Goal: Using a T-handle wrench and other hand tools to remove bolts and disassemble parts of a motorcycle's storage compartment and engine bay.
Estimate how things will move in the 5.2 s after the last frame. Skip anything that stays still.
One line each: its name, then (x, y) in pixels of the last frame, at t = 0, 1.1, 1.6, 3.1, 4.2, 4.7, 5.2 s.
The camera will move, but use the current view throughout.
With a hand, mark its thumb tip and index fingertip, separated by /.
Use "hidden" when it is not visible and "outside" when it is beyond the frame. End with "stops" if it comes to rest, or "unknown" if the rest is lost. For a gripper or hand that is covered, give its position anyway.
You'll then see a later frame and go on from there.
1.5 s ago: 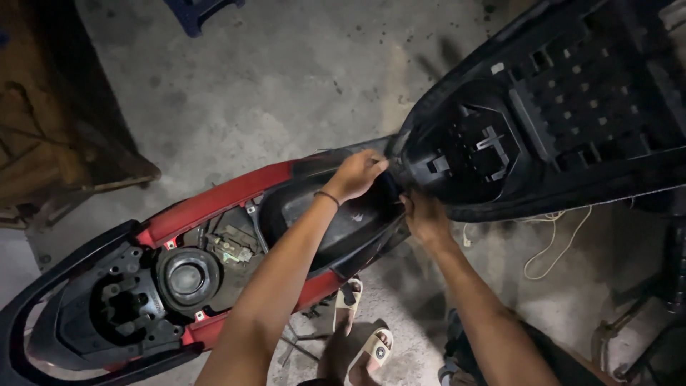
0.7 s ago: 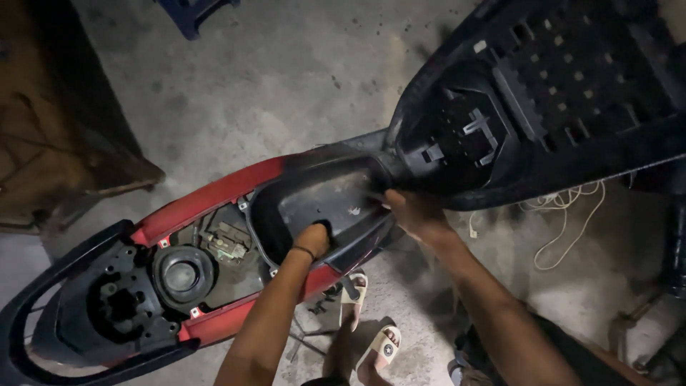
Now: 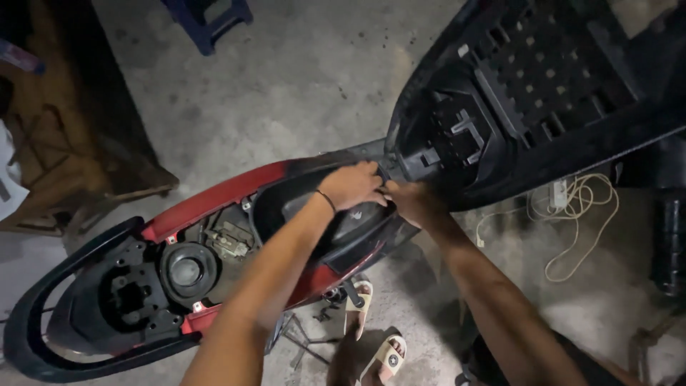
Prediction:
dark metal T-handle wrench: (382, 190) (364, 188) (370, 185) (378, 194) (374, 193) stops
left hand: (388, 197)/(374, 185) (371, 196)/(362, 177) (381, 194)/(363, 185) (379, 198)/(378, 190) (373, 195)/(357, 180) (377, 193)/(361, 198) (371, 181)/(356, 187)
right hand: (393, 192)/(393, 195) (368, 196)/(374, 196) (377, 189)/(386, 192) (382, 198)/(386, 190) (380, 198)/(390, 198) (381, 195)/(390, 190) (371, 194)/(382, 196)

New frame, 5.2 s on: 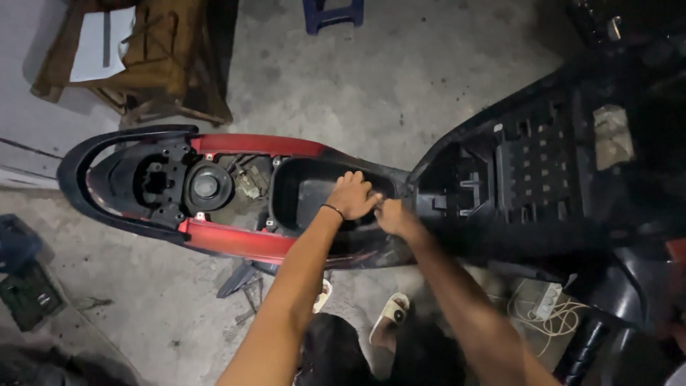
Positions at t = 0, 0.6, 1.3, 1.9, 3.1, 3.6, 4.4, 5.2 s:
left hand: (380, 195)/(366, 194) (384, 207)/(372, 208) (370, 211)/(359, 224) (386, 210)/(378, 230) (377, 223)/(369, 233) (377, 217)/(377, 209) (388, 213)/(387, 208) (380, 216)/(382, 212)
right hand: (376, 207)/(384, 215) (383, 207)/(395, 218) (369, 215)/(383, 207) (384, 197)/(393, 196) (381, 214)/(386, 203) (374, 212)/(379, 212) (384, 211)/(388, 216) (374, 212)/(374, 221)

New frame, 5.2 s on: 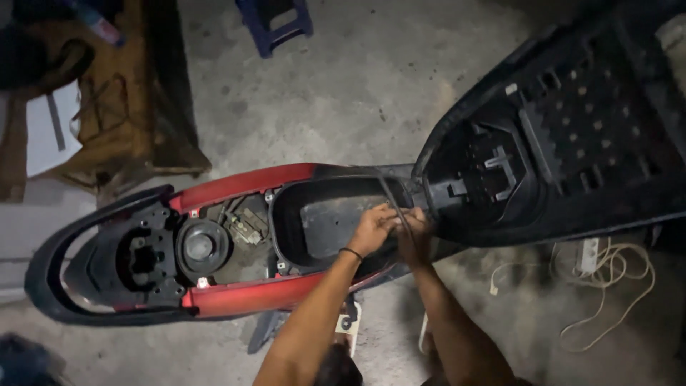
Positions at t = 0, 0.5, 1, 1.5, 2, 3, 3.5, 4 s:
right hand: (394, 218)/(396, 227) (394, 219)/(401, 217) (390, 210)/(402, 214) (393, 218)/(393, 215) (392, 216)/(396, 216) (392, 216)/(395, 220) (397, 216)/(398, 222) (403, 214)/(403, 222)

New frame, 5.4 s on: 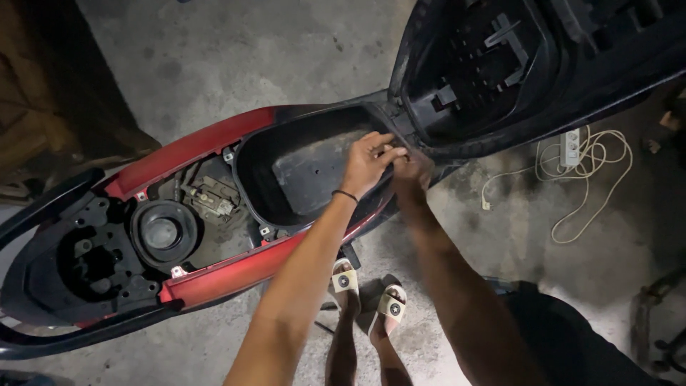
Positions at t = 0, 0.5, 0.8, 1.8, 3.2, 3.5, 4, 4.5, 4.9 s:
dark metal T-handle wrench: (397, 139) (393, 135) (389, 139) (390, 142) (389, 141) (392, 142) (391, 136) (383, 135) (332, 138)
left hand: (403, 150)/(399, 143) (403, 148)/(396, 142) (392, 148)/(386, 147) (398, 151)/(397, 144) (394, 150)/(392, 142) (397, 153)/(400, 145) (396, 154)/(388, 153) (384, 148)/(388, 147) (336, 144)/(336, 151)
right hand: (399, 143)/(398, 150) (407, 148)/(403, 154) (391, 143)/(390, 154) (391, 147)/(395, 143) (390, 144)/(392, 154) (392, 149)/(395, 157) (391, 154)/(389, 154) (387, 149)/(389, 154) (385, 163)/(388, 166)

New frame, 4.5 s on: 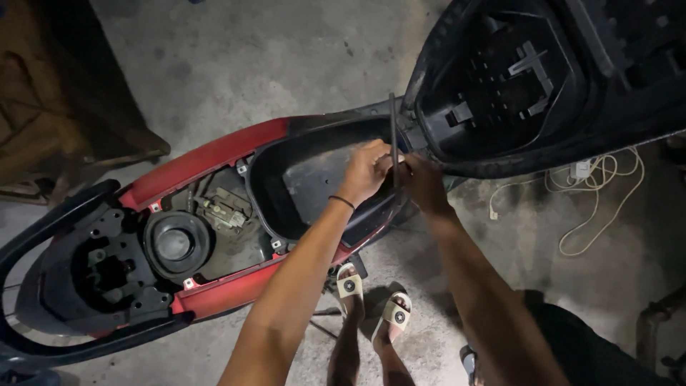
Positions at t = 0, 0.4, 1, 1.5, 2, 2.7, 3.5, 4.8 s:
dark metal T-handle wrench: (394, 145) (346, 149) (339, 164) (337, 163) (328, 143) (327, 151) (417, 227) (352, 248)
left hand: (395, 159)/(399, 159) (347, 154)/(347, 161) (336, 165)/(347, 163) (332, 165)/(340, 157) (326, 158)/(332, 161) (324, 183)/(330, 192) (404, 239)/(422, 227) (331, 253)/(331, 255)
right hand: (398, 159)/(399, 163) (393, 169)/(395, 173) (383, 158)/(385, 158) (388, 166)/(384, 161) (370, 156)/(377, 154) (347, 163)/(337, 159) (423, 234)/(422, 229) (351, 260)/(354, 257)

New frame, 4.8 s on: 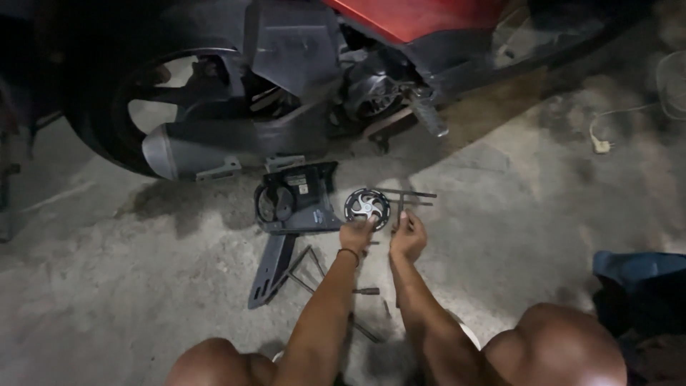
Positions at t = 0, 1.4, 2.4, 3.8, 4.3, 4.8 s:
left hand: (371, 217)/(370, 223) (358, 224)/(360, 230) (356, 229)/(352, 226) (354, 233)/(356, 225) (354, 233)/(356, 231) (384, 219)/(380, 198)
right hand: (405, 213)/(408, 213) (382, 219)/(386, 218) (365, 225)/(368, 225) (361, 224)/(366, 228) (370, 233)/(377, 235) (391, 215)/(391, 210)

